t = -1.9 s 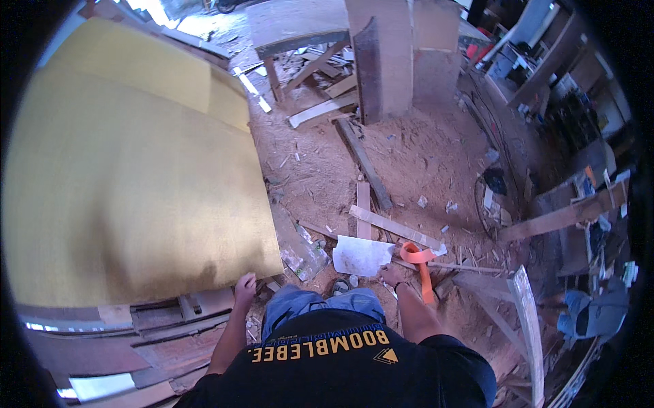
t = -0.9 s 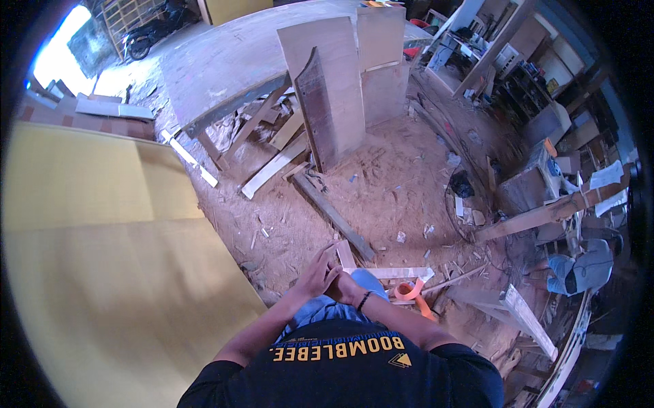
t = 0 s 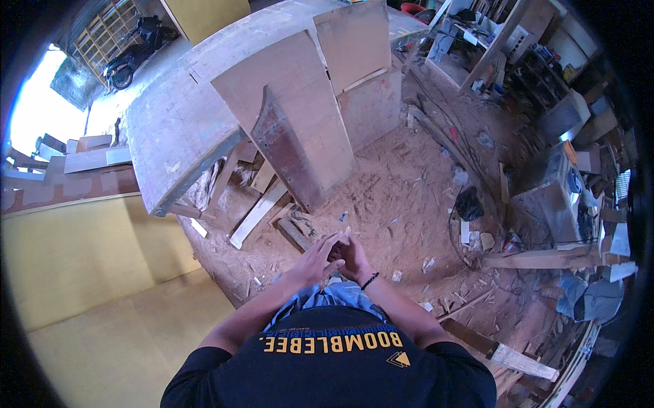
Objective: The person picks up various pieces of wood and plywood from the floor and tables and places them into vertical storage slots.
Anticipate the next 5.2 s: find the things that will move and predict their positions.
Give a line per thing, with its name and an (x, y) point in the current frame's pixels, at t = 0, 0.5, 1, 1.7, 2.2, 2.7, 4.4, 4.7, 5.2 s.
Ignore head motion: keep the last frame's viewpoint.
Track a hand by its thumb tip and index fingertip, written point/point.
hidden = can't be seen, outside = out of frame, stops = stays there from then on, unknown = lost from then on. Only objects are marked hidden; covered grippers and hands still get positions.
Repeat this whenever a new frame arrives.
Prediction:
dark reddish-brown wooden board with a curved pointed end: (286, 153) (286, 153) (286, 159) (288, 163) (295, 181) (346, 177) (343, 96) (331, 101) (296, 96)
left hand: (342, 263)/(338, 235) (344, 187)/(340, 165) (278, 96)/(265, 94) (273, 98)/(265, 99) (318, 114)/(311, 114) (341, 144)/(325, 132) (292, 132)/(275, 113) (305, 139)/(295, 135) (306, 117)/(295, 117)
right hand: (349, 231)/(325, 240) (400, 168)/(375, 169) (436, 205)/(430, 207) (401, 139)/(398, 143) (332, 125)/(331, 129) (345, 147)/(338, 144) (341, 28)/(336, 29) (329, 32)/(327, 34) (318, 84)/(311, 83)

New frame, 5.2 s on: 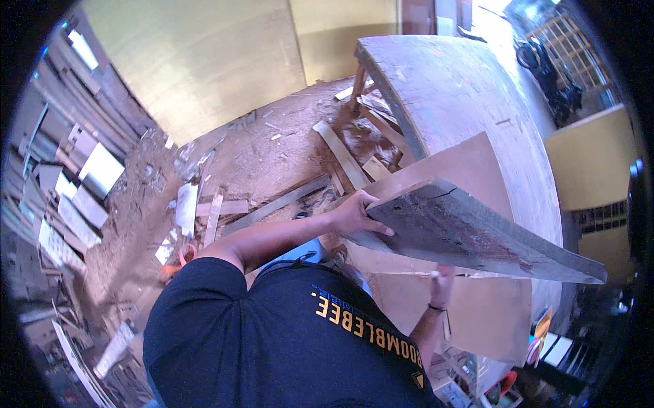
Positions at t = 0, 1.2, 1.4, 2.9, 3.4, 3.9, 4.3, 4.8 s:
dark reddish-brown wooden board with a curved pointed end: (448, 232) (241, 113) (196, 120) (69, 183) (71, 175) (84, 154) (108, 141) (120, 141)
left hand: (388, 234)/(394, 220) (181, 197)/(178, 188) (148, 196)/(144, 190) (80, 159)/(77, 161) (77, 150)/(76, 152) (83, 133)/(81, 136) (91, 133)/(90, 135) (98, 137)/(98, 137)
right hand: (441, 262)/(447, 254) (232, 176)/(230, 167) (185, 174)/(182, 164) (83, 133)/(86, 132) (81, 130)/(84, 128) (92, 123)/(95, 121) (100, 125)/(104, 123) (113, 132)/(113, 132)

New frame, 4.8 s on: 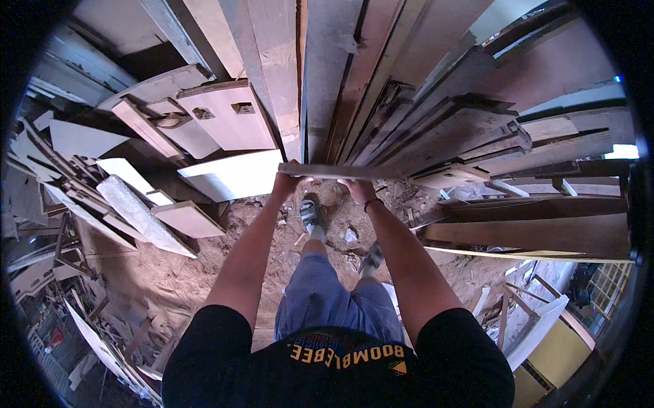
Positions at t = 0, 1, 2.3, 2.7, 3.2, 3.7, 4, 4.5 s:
dark reddish-brown wooden board with a curved pointed end: (329, 171) (310, 124) (318, 142) (309, 141) (297, 119) (297, 119) hidden hidden
left hand: (313, 177)/(307, 168) (291, 145)/(271, 133) (362, 94)/(340, 74) (339, 87)/(319, 67) (301, 198)/(294, 178) (332, 287)/(327, 275) (384, 298)/(381, 287) (420, 308)/(420, 301)
right hand: (348, 181)/(344, 174) (327, 157)/(336, 149) (389, 285)/(391, 283) (391, 284)/(393, 283) (396, 301)/(400, 299) (379, 342)/(379, 340) (369, 346)/(371, 343) (364, 365)/(359, 362)

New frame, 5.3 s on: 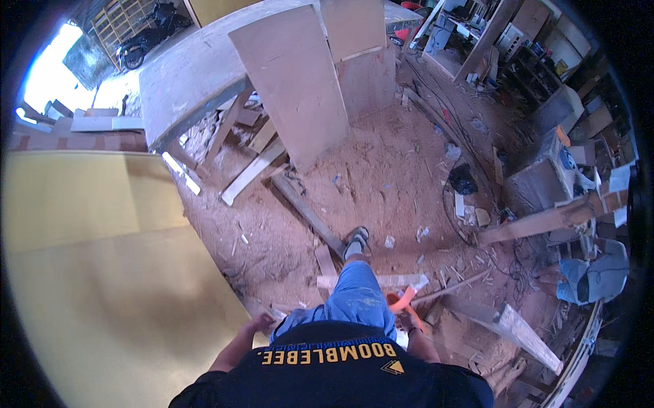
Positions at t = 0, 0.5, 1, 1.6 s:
left hand: (276, 321)/(276, 320) (302, 207)/(300, 210) (301, 205)/(298, 208) (330, 77)/(327, 80)
right hand: (396, 304)/(398, 306) (415, 190)/(414, 193) (419, 177)/(419, 181) (404, 95)/(408, 100)

